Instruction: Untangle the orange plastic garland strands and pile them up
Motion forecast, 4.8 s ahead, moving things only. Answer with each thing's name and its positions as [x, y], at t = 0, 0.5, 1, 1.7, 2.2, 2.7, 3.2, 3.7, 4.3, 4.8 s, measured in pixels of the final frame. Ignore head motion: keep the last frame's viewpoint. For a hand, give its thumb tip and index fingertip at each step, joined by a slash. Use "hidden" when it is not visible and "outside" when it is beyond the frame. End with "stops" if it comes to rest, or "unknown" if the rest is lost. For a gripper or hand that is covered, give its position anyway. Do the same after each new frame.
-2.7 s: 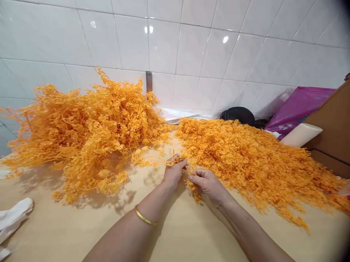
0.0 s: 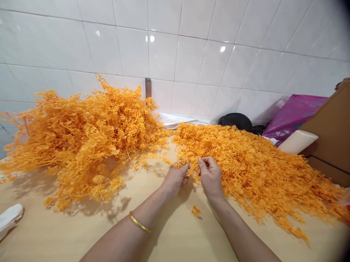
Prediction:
orange plastic garland strand: [189, 170] [182, 170] [183, 172] [178, 167] [183, 174] [182, 169] [187, 169] [188, 173] [181, 172] [185, 167]
left hand: [193, 162]/[187, 169] [184, 162]/[184, 168] [193, 169]/[186, 175] [190, 169]/[184, 171] [192, 168]/[188, 174] [195, 170]/[190, 178] [191, 166]/[184, 181] [195, 167]/[189, 181] [192, 169]/[185, 180] [191, 170]/[189, 169]
right hand: [199, 159]/[200, 166] [217, 145]/[215, 144] [209, 150]/[208, 159] [188, 161]/[184, 157] [209, 149]/[211, 152] [188, 161]/[190, 158] [202, 152]/[203, 158] [213, 147]/[212, 153] [205, 155]/[205, 152] [198, 154]/[198, 156]

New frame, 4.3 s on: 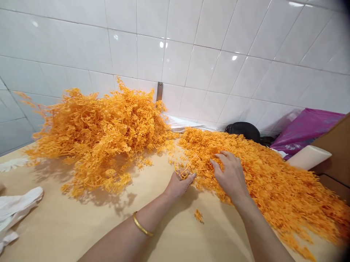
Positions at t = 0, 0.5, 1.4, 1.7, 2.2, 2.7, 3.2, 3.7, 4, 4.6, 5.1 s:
orange plastic garland strand: [187, 175] [191, 171] [185, 169] [184, 169] [183, 171] [187, 171] [189, 180] [185, 170] [182, 169] [185, 173] [184, 169]
left hand: [198, 173]/[190, 184] [196, 174]/[194, 173] [189, 168]/[188, 168] [186, 166]/[184, 166] [182, 165]/[180, 167] [176, 163]/[174, 167] [189, 171]/[184, 168] [189, 179]/[190, 170] [184, 165]/[182, 165] [180, 164]/[179, 163] [186, 167]/[184, 167]
right hand: [211, 161]/[211, 158] [204, 159]/[204, 161] [205, 161]/[203, 159] [188, 171]/[190, 171] [202, 162]/[203, 169] [194, 164]/[195, 172] [216, 156]/[215, 154] [187, 170]/[181, 170] [185, 176]/[185, 180] [194, 168]/[196, 170] [188, 169]/[185, 168]

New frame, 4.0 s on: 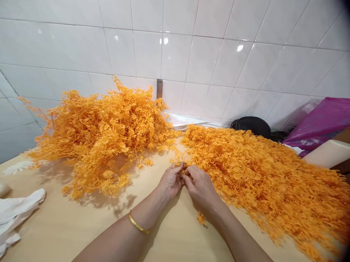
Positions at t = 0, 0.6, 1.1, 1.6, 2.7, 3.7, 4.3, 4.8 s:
orange plastic garland strand: [183, 169] [186, 173] [186, 169] [183, 171] [172, 178] [176, 185] [172, 194] [172, 208]
left hand: [185, 165]/[183, 164] [182, 164]/[180, 163] [187, 166]/[186, 167] [181, 163]/[178, 162] [162, 150]/[165, 149] [165, 151]/[169, 151] [171, 152]/[177, 152] [169, 166]/[168, 166]
right hand: [186, 176]/[186, 181] [195, 168]/[198, 171] [190, 169]/[186, 168] [193, 172]/[190, 171] [176, 247]/[179, 247] [217, 241]/[210, 244] [198, 178]/[194, 166] [203, 159]/[202, 151]

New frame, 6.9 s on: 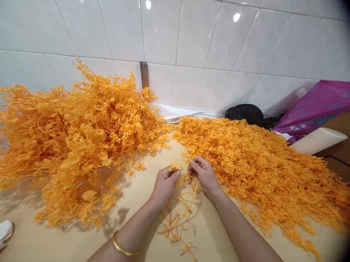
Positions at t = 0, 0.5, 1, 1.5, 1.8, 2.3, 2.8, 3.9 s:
orange plastic garland strand: [180, 204] [178, 204] [179, 206] [176, 205] [180, 207] [176, 209] stops
left hand: [184, 171]/[182, 175] [176, 164]/[175, 172] [177, 166]/[174, 175] [177, 166]/[175, 176] [183, 170]/[179, 178] [189, 178]/[188, 185] [188, 177]/[186, 184] [184, 172]/[183, 179]
right hand: [190, 159]/[193, 165] [187, 160]/[184, 161] [197, 155]/[198, 157] [180, 167]/[184, 174] [199, 152]/[199, 154] [180, 174]/[180, 175] [184, 167]/[189, 173] [197, 154]/[199, 154]

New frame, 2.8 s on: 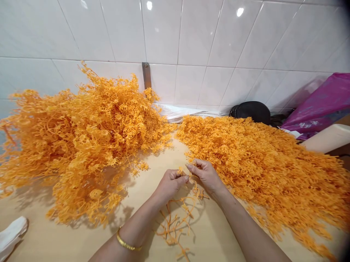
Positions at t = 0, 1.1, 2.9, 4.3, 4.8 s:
orange plastic garland strand: hidden hidden hidden [76, 188] [113, 174]
right hand: [187, 166]/[192, 173] [201, 153]/[203, 154] unknown

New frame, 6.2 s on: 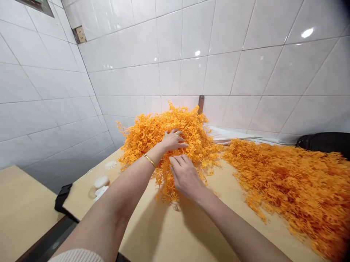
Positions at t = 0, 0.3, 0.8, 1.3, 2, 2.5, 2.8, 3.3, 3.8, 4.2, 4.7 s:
orange plastic garland strand: [175, 180] [178, 182] [182, 182] [210, 188] [276, 247] [288, 254] outside outside [268, 194] [228, 190] [245, 188]
left hand: [189, 144]/[186, 143] [184, 137]/[186, 139] [184, 146]/[186, 136] [162, 161]/[175, 144] [161, 155]/[174, 144] [181, 165]/[185, 157] [198, 195]/[210, 178] [192, 175]/[197, 166] [221, 194]/[224, 192] [226, 187]/[221, 188] [224, 171]/[226, 171]
right hand: [175, 170]/[170, 164] [177, 168]/[177, 170] [185, 184]/[189, 164] [226, 194]/[222, 197] outside outside outside outside [277, 178]/[274, 182] [237, 232]/[228, 209] [285, 206]/[273, 200]

